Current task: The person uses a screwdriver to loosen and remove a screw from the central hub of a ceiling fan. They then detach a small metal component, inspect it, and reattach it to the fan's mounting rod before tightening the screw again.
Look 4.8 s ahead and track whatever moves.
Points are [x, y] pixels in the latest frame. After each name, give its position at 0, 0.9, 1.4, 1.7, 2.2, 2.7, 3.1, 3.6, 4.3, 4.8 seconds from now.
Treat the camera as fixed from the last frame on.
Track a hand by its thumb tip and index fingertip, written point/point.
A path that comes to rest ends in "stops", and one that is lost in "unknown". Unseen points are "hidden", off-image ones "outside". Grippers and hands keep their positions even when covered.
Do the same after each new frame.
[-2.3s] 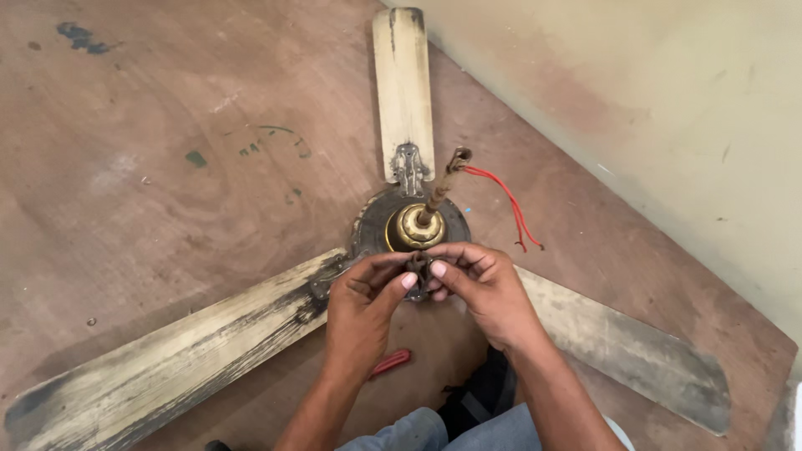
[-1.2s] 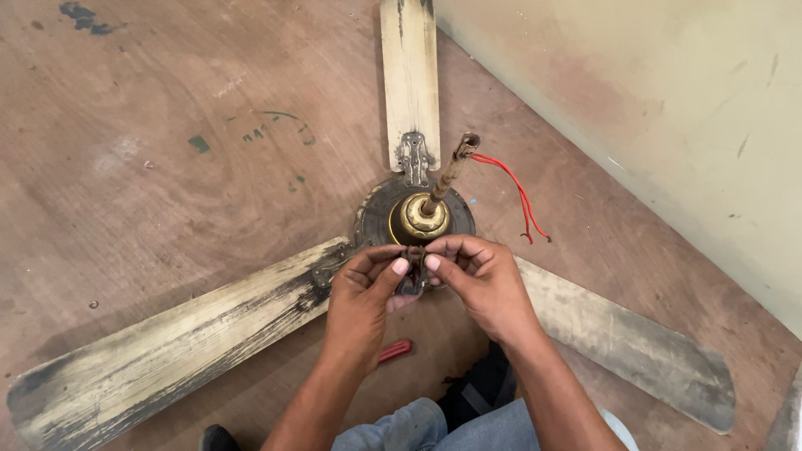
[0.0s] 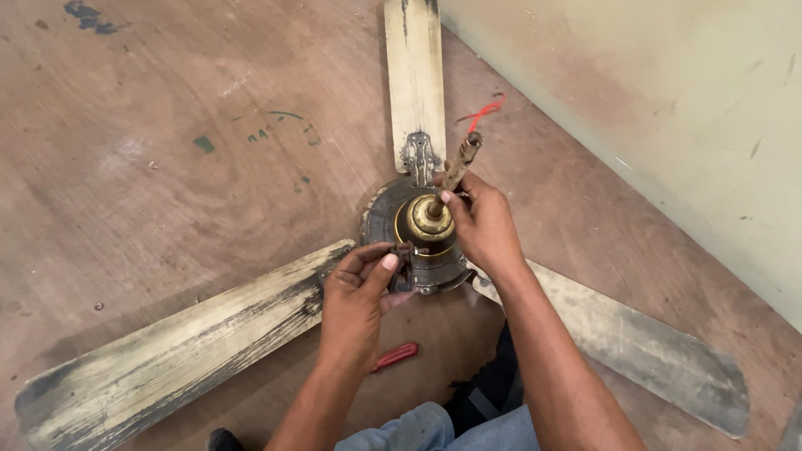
dark metal shackle bracket: [402, 267] [400, 265] [410, 268] [411, 268] [412, 269] [413, 267] [413, 267] [413, 267] [411, 267] [383, 267]
left hand: [390, 257]/[392, 246] [388, 256]/[389, 244] [398, 261]/[401, 250] [398, 260]/[401, 249] [399, 259]/[403, 249] [400, 259]/[403, 248] [398, 258]/[401, 247] [398, 257]/[401, 247] [397, 258]/[400, 248] [368, 250]/[370, 242]
right hand: [443, 193]/[439, 180] [454, 232]/[457, 210] [431, 254]/[422, 250] [429, 262]/[423, 246] [430, 260]/[425, 247] [433, 258]/[427, 245] [434, 256]/[429, 244] [435, 256]/[430, 242] [428, 258]/[423, 246] [414, 292]/[416, 280]

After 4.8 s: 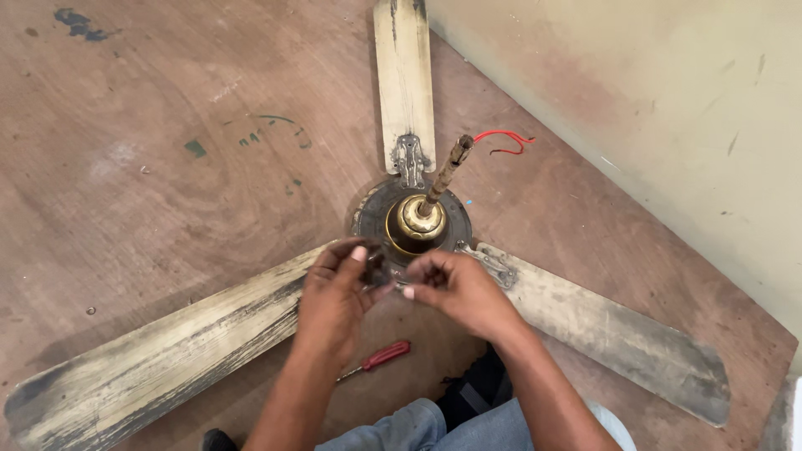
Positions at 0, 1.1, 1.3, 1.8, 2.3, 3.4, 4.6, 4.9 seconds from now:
dark metal shackle bracket: [376, 267] [341, 253] [341, 252] [341, 251] [346, 256] [398, 268] [367, 259] [365, 256]
left hand: [361, 251]/[363, 243] [322, 238]/[328, 235] [321, 237]/[328, 234] [324, 240]/[330, 236] [329, 243]/[334, 239] [377, 256]/[382, 248] [351, 245]/[353, 241] [348, 240]/[349, 236]
right hand: [406, 292]/[408, 280] [400, 249]/[440, 193] [403, 237]/[445, 191] [403, 258]/[445, 197] [402, 257]/[448, 201] [431, 263]/[419, 247] [585, 286]/[579, 269] outside/[621, 437]

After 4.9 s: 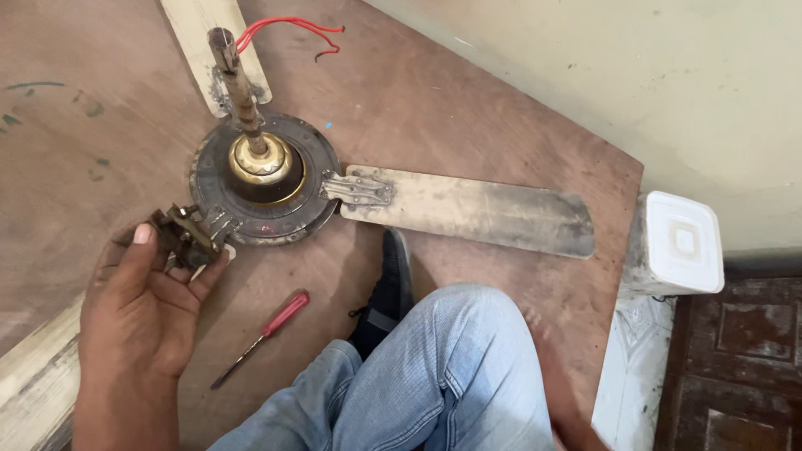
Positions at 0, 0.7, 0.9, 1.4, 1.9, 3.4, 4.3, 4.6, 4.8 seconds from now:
dark metal shackle bracket: [186, 238] [184, 250] [189, 255] [208, 262] [222, 262] [225, 258] [232, 261] [230, 263] [223, 261]
left hand: [147, 228]/[152, 221] [151, 238]/[159, 230] [159, 242]/[163, 232] [178, 247]/[185, 237] [191, 251]/[197, 239] [196, 250]/[204, 236] [218, 256]/[228, 241] [206, 257]/[217, 241] [194, 254]/[207, 238]
right hand: [538, 324]/[532, 310] [477, 249]/[488, 226] [468, 284]/[466, 264] [332, 206]/[330, 202] [240, 235]/[231, 231] [238, 237]/[233, 229] [239, 251]/[237, 242] [242, 251]/[235, 236] [245, 247]/[237, 231]

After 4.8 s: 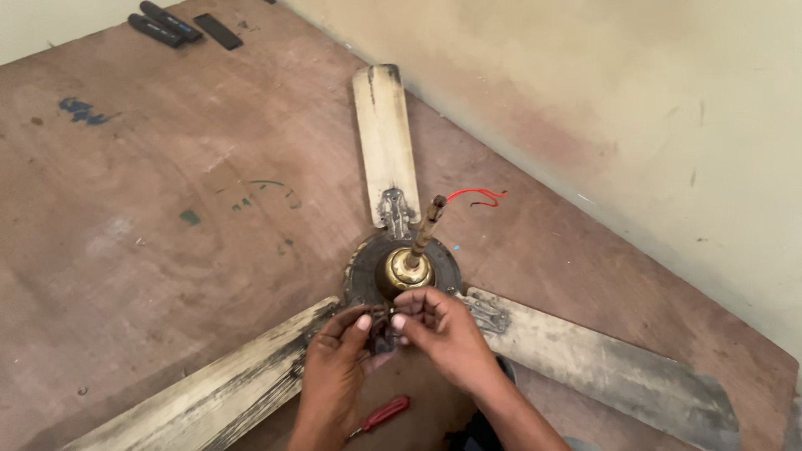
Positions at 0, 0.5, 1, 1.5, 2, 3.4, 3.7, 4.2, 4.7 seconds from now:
right hand: [399, 324]/[395, 310] [404, 315]/[398, 306] [412, 309]/[403, 306] [410, 310]/[402, 306] [411, 313]/[403, 305] [404, 320]/[401, 304] stops

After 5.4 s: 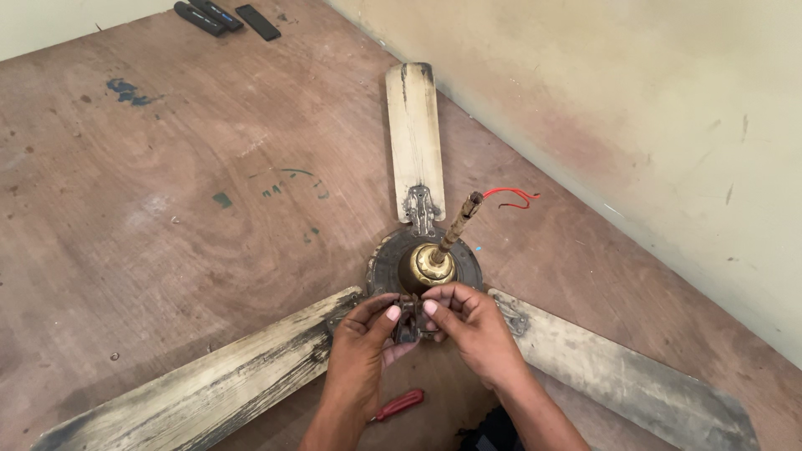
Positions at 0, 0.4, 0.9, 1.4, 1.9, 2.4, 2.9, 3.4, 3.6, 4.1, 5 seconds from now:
right hand: [426, 308]/[421, 298] [429, 304]/[423, 297] [427, 304]/[421, 299] [426, 310]/[421, 297] [427, 308]/[424, 295] [426, 306]/[422, 296] [427, 307]/[421, 297] [427, 306]/[422, 294] [425, 304]/[420, 297] [432, 302]/[427, 294] [409, 318]/[405, 306]

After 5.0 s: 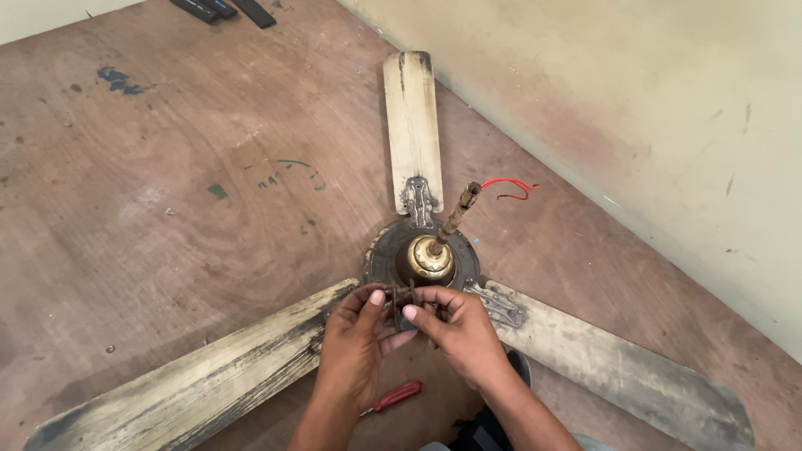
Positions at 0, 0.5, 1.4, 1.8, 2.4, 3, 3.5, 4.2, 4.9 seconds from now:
dark metal shackle bracket: [402, 308] [424, 297] [404, 310] [420, 312] [489, 251] [514, 167] [488, 173] [494, 171] [490, 179]
small metal bolt: [399, 296] [367, 294] [391, 291] [399, 296] [410, 302] [407, 306] [421, 203] hidden hidden
left hand: [380, 293]/[387, 290] [356, 302]/[364, 291] [376, 289]/[396, 292] [393, 294]/[423, 307] [405, 308]/[421, 302] [402, 310]/[411, 301] [415, 207]/[422, 196] [467, 203]/[465, 181] [458, 207]/[457, 186]
right hand: [407, 313]/[403, 300] [429, 296]/[421, 294] [411, 355]/[405, 286] [417, 345]/[408, 291] [475, 262]/[480, 258] [499, 171]/[506, 170] [472, 181]/[478, 180] [479, 176]/[485, 181] [488, 194]/[476, 182]

